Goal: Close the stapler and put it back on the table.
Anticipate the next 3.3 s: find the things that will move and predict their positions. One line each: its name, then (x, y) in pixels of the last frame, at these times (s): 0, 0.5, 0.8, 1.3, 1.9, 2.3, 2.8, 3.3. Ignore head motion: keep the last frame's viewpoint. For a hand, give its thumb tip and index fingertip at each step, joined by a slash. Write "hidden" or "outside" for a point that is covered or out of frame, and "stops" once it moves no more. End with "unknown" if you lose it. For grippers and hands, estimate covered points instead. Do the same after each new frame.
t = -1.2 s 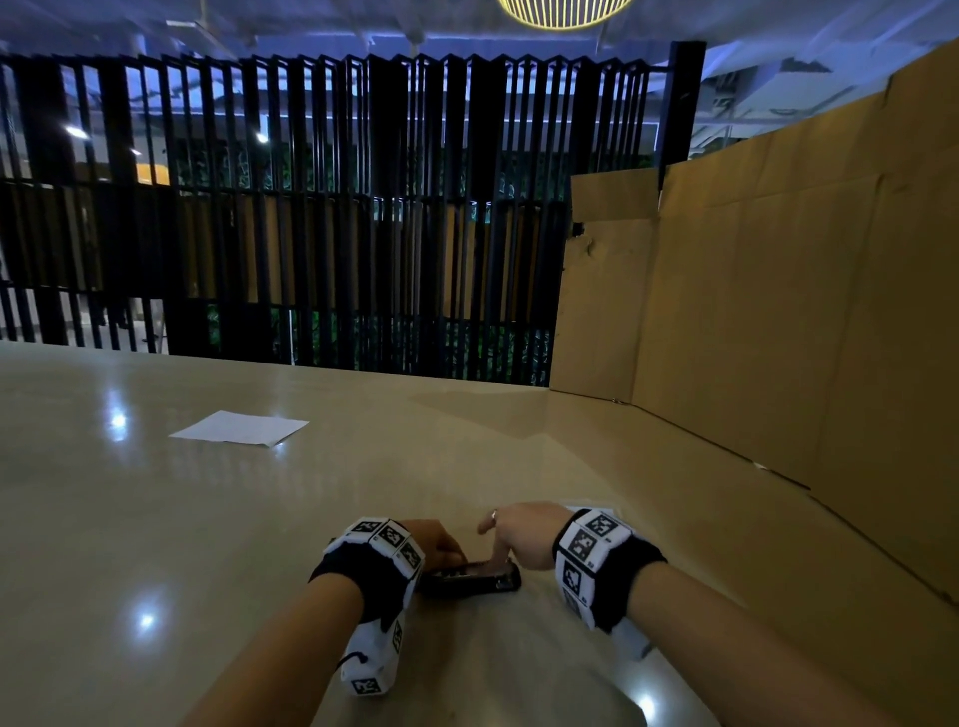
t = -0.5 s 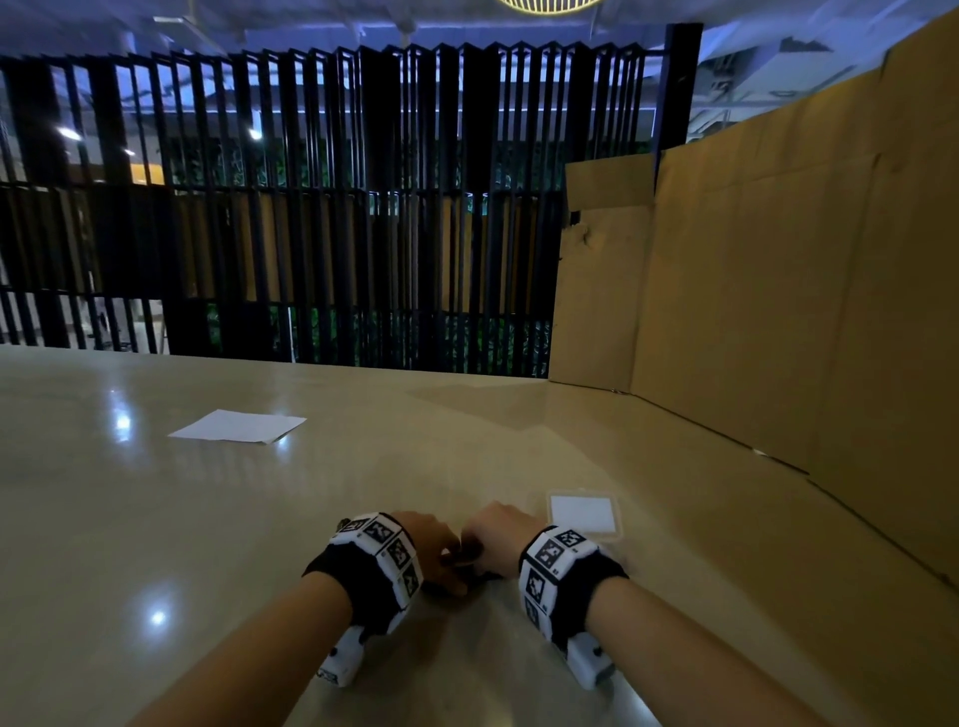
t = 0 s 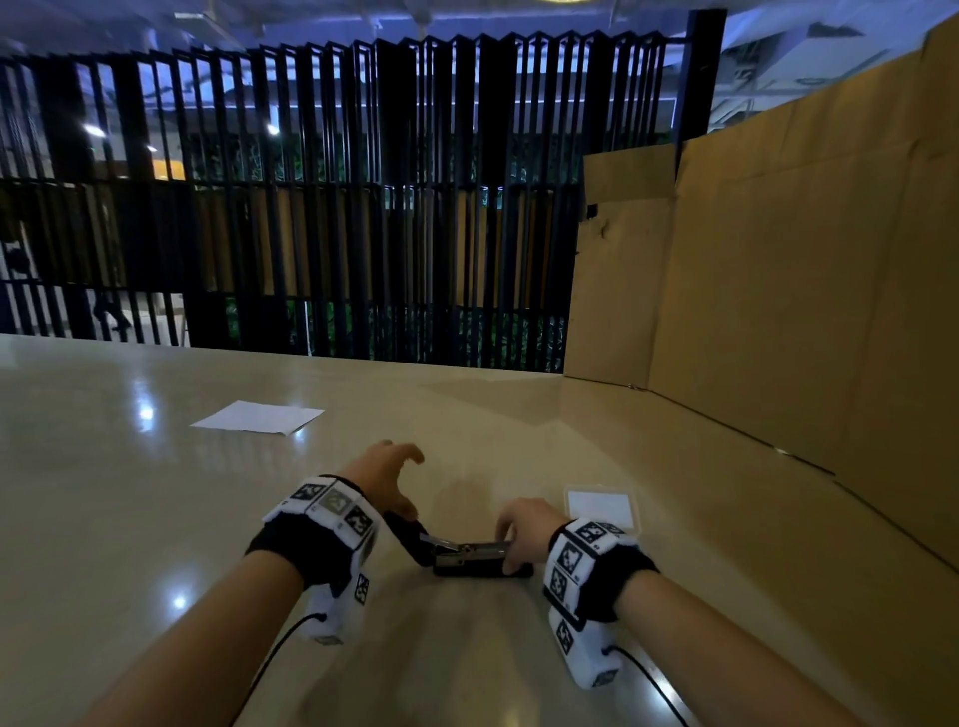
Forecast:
black stapler: (470, 559) (482, 557) (485, 553) (478, 551) (495, 545) (520, 542) (539, 540) (538, 539)
clear plastic staple box: (602, 519) (602, 519) (602, 519) (602, 519) (602, 519) (623, 545) (645, 539) (654, 541)
left hand: (418, 512)/(420, 458) (491, 512)/(494, 472) (494, 535)/(502, 510) (451, 555)/(461, 524) (462, 555)/(472, 527) (488, 549)/(498, 523) (506, 547)/(515, 521) (508, 546)/(515, 519)
right hand: (503, 561)/(501, 534) (520, 526)/(511, 500) (513, 509)/(508, 503) (510, 531)/(508, 524) (587, 555)/(593, 494) (605, 577)/(597, 528) (623, 570)/(645, 535) (634, 570)/(647, 531)

